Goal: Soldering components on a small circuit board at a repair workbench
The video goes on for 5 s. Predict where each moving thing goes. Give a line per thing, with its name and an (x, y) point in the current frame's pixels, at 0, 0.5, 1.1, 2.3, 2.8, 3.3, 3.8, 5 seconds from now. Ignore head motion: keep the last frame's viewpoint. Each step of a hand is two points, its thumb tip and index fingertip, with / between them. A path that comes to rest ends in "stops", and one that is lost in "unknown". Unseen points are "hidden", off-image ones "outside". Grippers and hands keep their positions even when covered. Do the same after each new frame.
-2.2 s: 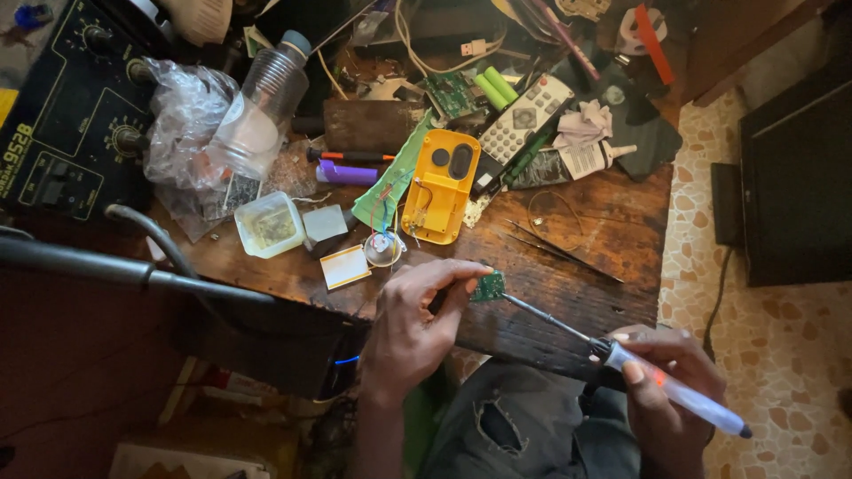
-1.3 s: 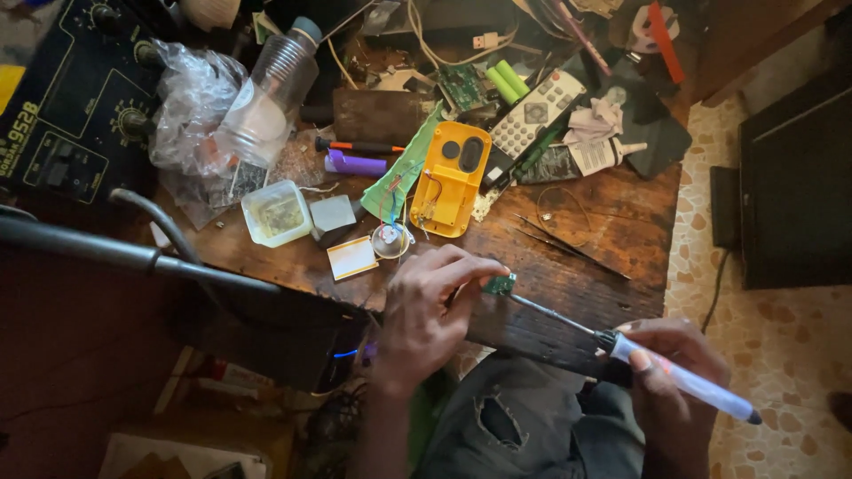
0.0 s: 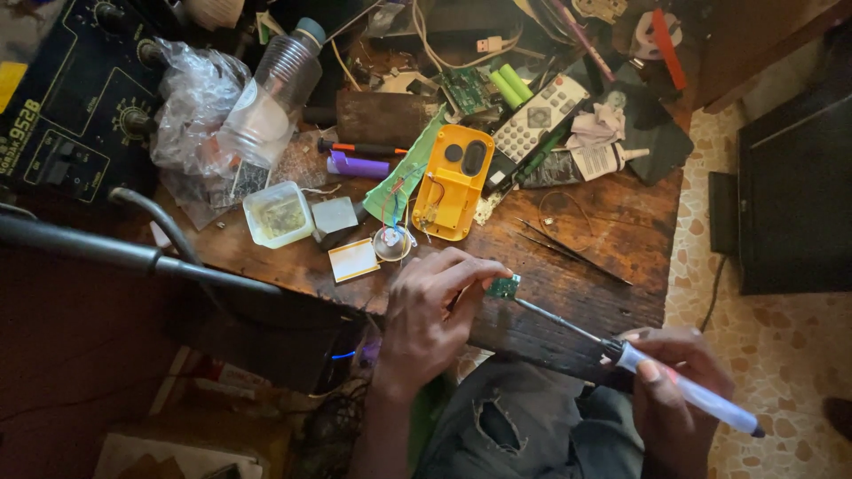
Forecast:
right hand: (647, 367)/(633, 348) (645, 368)/(638, 349) (645, 367)/(639, 347) (634, 363)/(624, 345) (641, 364)/(630, 345) (629, 359)/(623, 343) (635, 360)/(628, 344) (627, 363)/(622, 346)

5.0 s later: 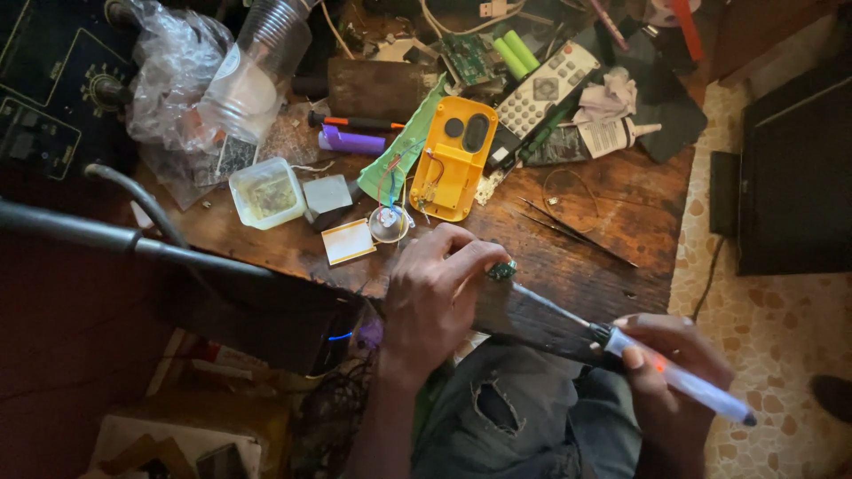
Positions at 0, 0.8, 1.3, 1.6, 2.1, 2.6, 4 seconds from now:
left hand: (490, 260)/(503, 255) (491, 259)/(503, 254) (491, 255)/(502, 248) (488, 250)/(497, 235) (489, 251)/(494, 238) (491, 252)/(497, 237) (495, 258)/(501, 248)

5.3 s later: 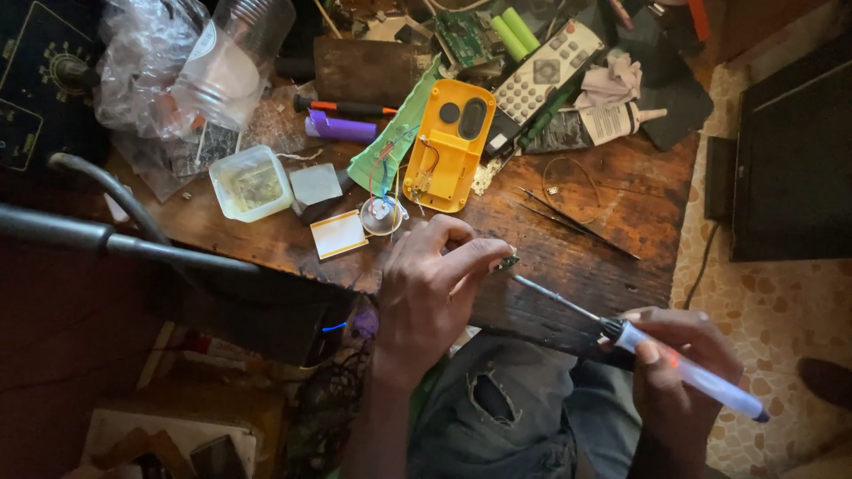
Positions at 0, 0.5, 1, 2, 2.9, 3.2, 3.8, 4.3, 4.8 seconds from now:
small green circuit board: (506, 263) (509, 264) (510, 263) (500, 249) stops
soldering iron with pale blue handle: (648, 349) (643, 351) (645, 350) (658, 333) (650, 333) (650, 333) (646, 335) (649, 337) (652, 351)
left hand: (499, 256)/(506, 248) (500, 257)/(509, 250) (500, 256)/(509, 248) (498, 248)/(496, 222) (495, 245)/(497, 220) (495, 244)/(495, 221) (496, 243)/(496, 220) (497, 244)/(498, 220) (497, 244)/(498, 229)
right hand: (644, 344)/(638, 325) (639, 343)/(634, 325) (639, 341)/(637, 323) (660, 325)/(649, 310) (646, 324)/(636, 310) (646, 325)/(639, 311) (640, 326)/(639, 311) (643, 330)/(641, 316) (655, 348)/(648, 334)

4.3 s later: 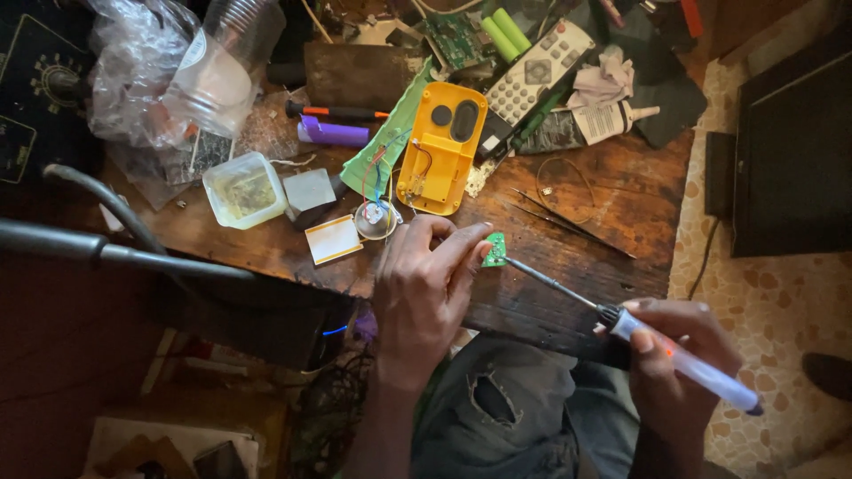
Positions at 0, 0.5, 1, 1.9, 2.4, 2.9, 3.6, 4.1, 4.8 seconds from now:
left hand: (489, 247)/(490, 222) (489, 247)/(490, 231) (475, 257)/(494, 242) (477, 257)/(494, 242) (476, 255)/(494, 240) (471, 257)/(493, 240) (483, 252)/(492, 236) (474, 264)/(489, 219) (465, 267)/(490, 222)
right hand: (638, 330)/(636, 315) (650, 348)/(643, 333) (642, 327)/(631, 312) (636, 328)/(630, 316) (627, 327)/(628, 313) (630, 327)/(629, 312) (626, 329)/(629, 314) (659, 331)/(646, 316) (659, 323)/(649, 306)

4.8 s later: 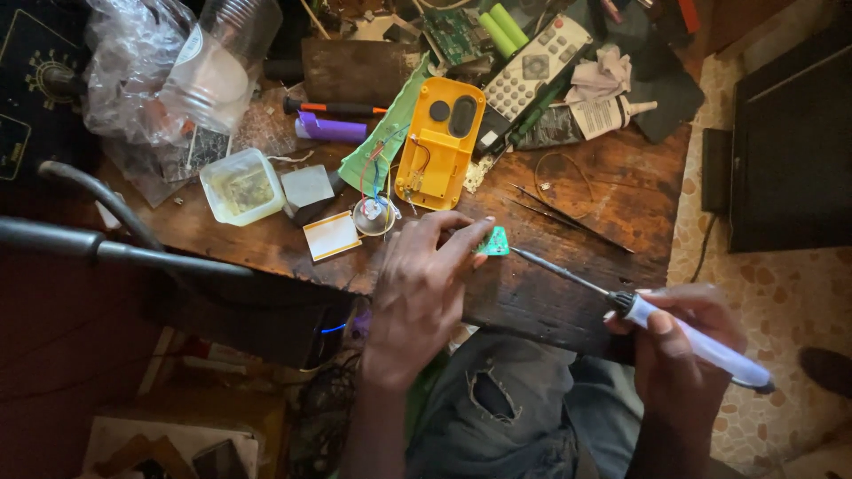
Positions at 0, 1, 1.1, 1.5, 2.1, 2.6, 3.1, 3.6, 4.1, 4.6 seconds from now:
left hand: (464, 261)/(488, 216) (462, 266)/(490, 216) (474, 265)/(481, 199) (491, 264)/(479, 196) (490, 262)/(490, 210) (484, 265)/(495, 227) (462, 255)/(493, 227) (464, 257)/(492, 223) (469, 255)/(491, 218) (476, 257)/(492, 216)
right hand: (657, 315)/(647, 299) (639, 313)/(632, 299) (646, 314)/(636, 302) (651, 321)/(642, 311) (658, 325)/(649, 316) (648, 324)/(639, 314) (650, 323)/(641, 314) (643, 331)/(641, 319) (647, 328)/(644, 317) (658, 329)/(652, 317)

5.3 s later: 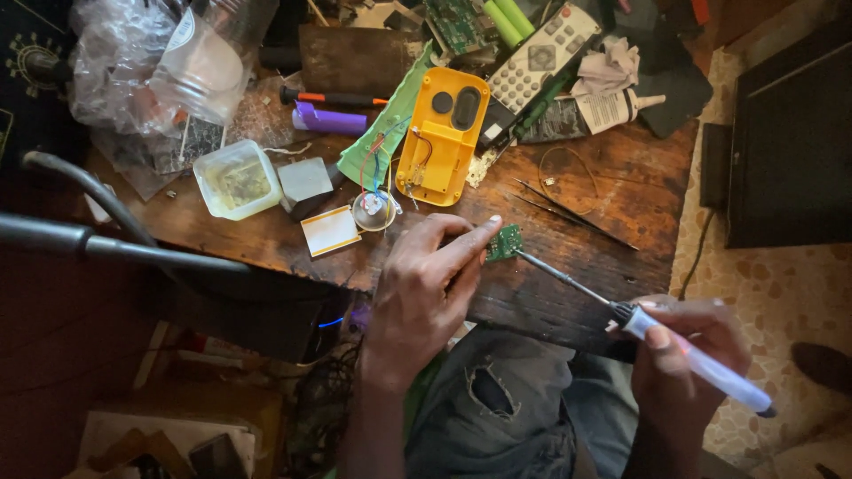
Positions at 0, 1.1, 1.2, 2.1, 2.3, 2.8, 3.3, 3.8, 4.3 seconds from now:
soldering iron with pale blue handle: (654, 334) (659, 338) (655, 337) (658, 337) (656, 338) (660, 340) (674, 338) (684, 329) (682, 327)
left hand: (478, 256)/(498, 215) (474, 256)/(507, 222) (478, 253)/(506, 225) (472, 251)/(513, 228) (470, 253)/(513, 231) (471, 254)/(512, 229) (473, 265)/(499, 209) (501, 266)/(502, 215) (495, 255)/(504, 212)
right hand: (654, 330)/(650, 320) (658, 331)/(648, 318) (652, 329)/(648, 317) (653, 326)/(650, 321) (651, 326)/(648, 321) (655, 328)/(652, 322) (679, 331)/(668, 320) (695, 325)/(677, 310) (688, 321)/(673, 305)

